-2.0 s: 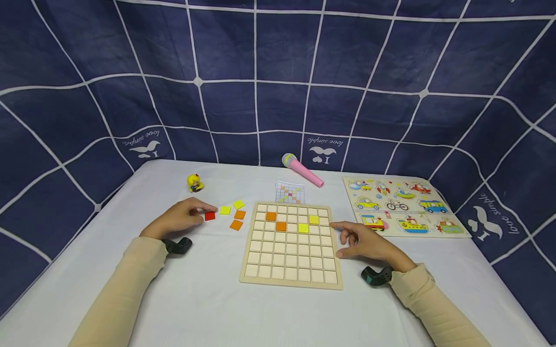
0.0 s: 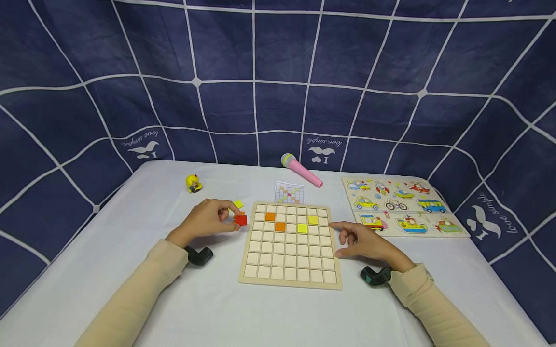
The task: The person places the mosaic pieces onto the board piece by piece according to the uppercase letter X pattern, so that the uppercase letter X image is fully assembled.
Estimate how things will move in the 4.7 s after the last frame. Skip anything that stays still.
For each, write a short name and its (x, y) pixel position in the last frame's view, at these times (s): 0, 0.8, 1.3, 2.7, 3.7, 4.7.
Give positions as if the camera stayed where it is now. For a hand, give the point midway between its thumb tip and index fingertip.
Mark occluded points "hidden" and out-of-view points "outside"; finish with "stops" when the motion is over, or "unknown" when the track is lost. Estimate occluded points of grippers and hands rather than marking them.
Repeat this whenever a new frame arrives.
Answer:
red square mosaic tile: (241, 220) (265, 226) (280, 232) (292, 237) stops
left hand: (234, 224) (257, 228) (274, 236) (286, 242) (263, 223) (220, 203)

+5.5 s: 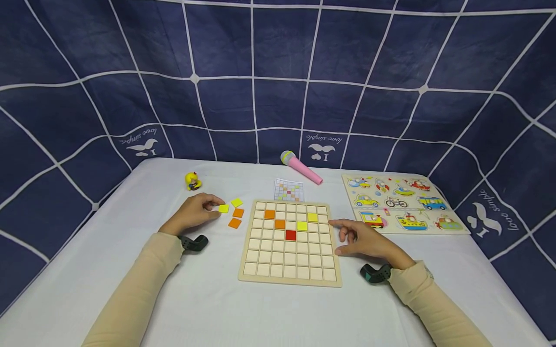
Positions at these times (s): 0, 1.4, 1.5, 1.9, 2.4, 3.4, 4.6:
yellow square mosaic tile: (223, 208) (253, 211) (256, 213) (266, 221) (277, 236) (278, 244) (279, 245)
left hand: (216, 211) (245, 215) (248, 217) (258, 225) (270, 240) (273, 249) (259, 225)

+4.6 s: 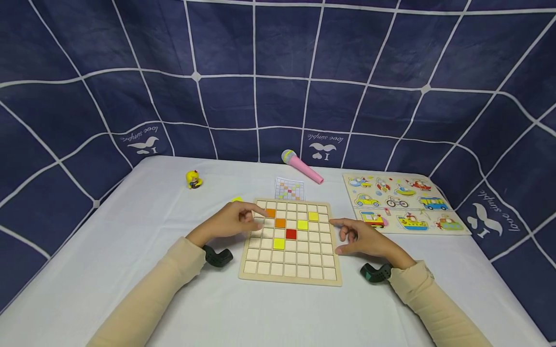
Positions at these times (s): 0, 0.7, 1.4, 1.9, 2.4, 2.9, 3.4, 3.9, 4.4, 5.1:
orange square mosaic tile: (239, 211) (239, 211) (239, 211) (239, 211) (238, 210) (247, 205) (266, 214) (288, 234) (298, 245) (303, 246)
left hand: (260, 224) (233, 210) (230, 214) (231, 214) (230, 213) (240, 209) (260, 217) (281, 239) (292, 248) (298, 248)

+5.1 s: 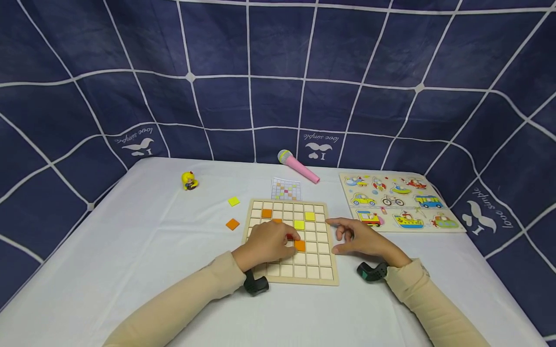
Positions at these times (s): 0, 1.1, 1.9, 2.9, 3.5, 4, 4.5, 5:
yellow square mosaic tile: (234, 201) (234, 201) (234, 201) (231, 203) (230, 201) (245, 219) (255, 236) (259, 250)
left hand: (294, 249) (271, 227) (229, 198) (223, 205) (222, 205) (237, 222) (249, 242) (252, 255)

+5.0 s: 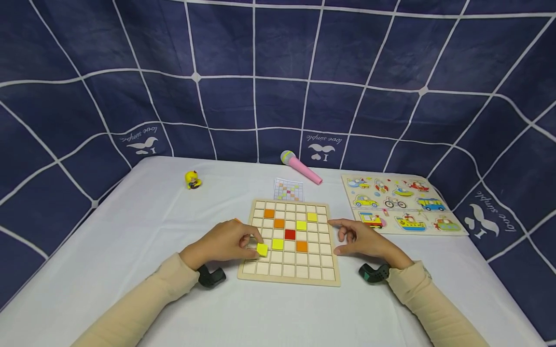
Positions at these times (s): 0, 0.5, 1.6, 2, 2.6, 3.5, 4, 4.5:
orange square mosaic tile: (235, 223) (235, 223) (235, 223) (235, 223) (235, 225) (247, 224) (261, 231) (277, 243)
left hand: (255, 255) (256, 260) (242, 232) (230, 226) (228, 227) (239, 228) (253, 236) (270, 247)

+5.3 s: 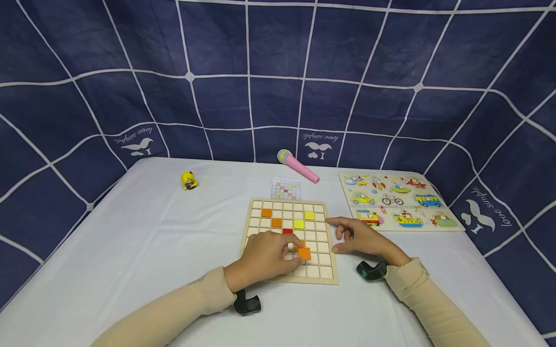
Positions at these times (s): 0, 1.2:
left hand: (299, 257) (309, 262)

